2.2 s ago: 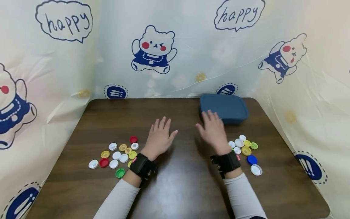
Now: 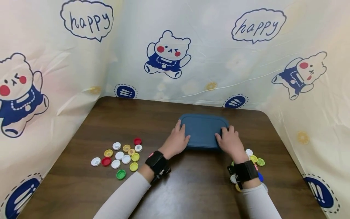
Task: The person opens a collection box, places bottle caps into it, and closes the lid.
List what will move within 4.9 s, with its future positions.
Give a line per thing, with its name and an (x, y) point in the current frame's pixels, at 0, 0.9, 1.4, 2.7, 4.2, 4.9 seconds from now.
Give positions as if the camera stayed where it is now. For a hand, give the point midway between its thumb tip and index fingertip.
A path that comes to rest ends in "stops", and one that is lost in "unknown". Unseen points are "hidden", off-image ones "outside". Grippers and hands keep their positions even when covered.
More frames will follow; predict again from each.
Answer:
blue plastic box: (203, 142) (185, 168) (179, 163) stops
blue plastic lid: (203, 130) (185, 157) (183, 159) (184, 147) (229, 122) (229, 124)
left hand: (182, 130) (159, 158) (158, 160) (157, 147) (148, 152) (148, 151)
right hand: (215, 131) (198, 159) (197, 162) (199, 160) (244, 131) (252, 133)

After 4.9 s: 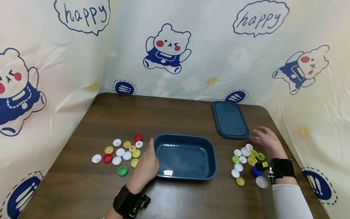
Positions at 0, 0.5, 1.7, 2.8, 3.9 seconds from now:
small white bottle cap: (249, 147) (248, 147) (239, 138) (200, 151) (198, 157)
right hand: (252, 128) (245, 144) (234, 138) (193, 152) (199, 146)

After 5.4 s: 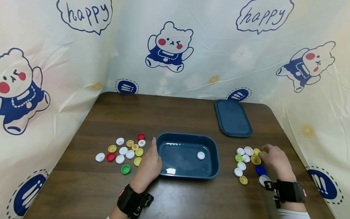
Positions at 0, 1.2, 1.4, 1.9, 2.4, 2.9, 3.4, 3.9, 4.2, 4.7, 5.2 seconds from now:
light green bottle cap: (264, 154) (263, 155) (263, 155) (265, 152) (256, 145) (237, 144) (213, 150) (203, 163) (202, 164) stops
right hand: (257, 152) (261, 155) (260, 155) (261, 154) (251, 145) (230, 145) (207, 152) (197, 164) (196, 166) (195, 164) (197, 157)

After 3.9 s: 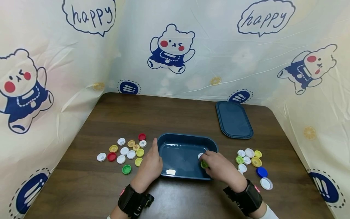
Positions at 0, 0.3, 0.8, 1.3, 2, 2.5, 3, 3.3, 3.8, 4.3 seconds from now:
right hand: (198, 165) (197, 167) (196, 165) (198, 158) (249, 153) stops

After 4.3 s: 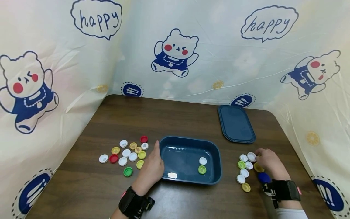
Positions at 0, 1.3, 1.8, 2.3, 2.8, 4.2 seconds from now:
yellow bottle cap: hidden (223, 149) (198, 155) (193, 157) stops
right hand: (253, 157) (215, 150) (190, 157) (188, 158) (208, 148) (246, 156)

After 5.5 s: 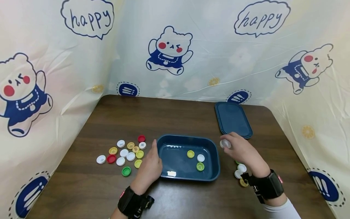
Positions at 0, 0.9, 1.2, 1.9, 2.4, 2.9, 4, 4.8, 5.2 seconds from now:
wide white bottle cap: (225, 144) (197, 159) (194, 161) (192, 164) stops
small white bottle cap: (240, 153) (240, 153) (240, 153) (240, 153) (240, 153) (240, 152) (229, 145) (209, 144) (201, 151)
right hand: (218, 144) (190, 160) (186, 163) (192, 153) (229, 144) (232, 153) (221, 146) (202, 144) (198, 147)

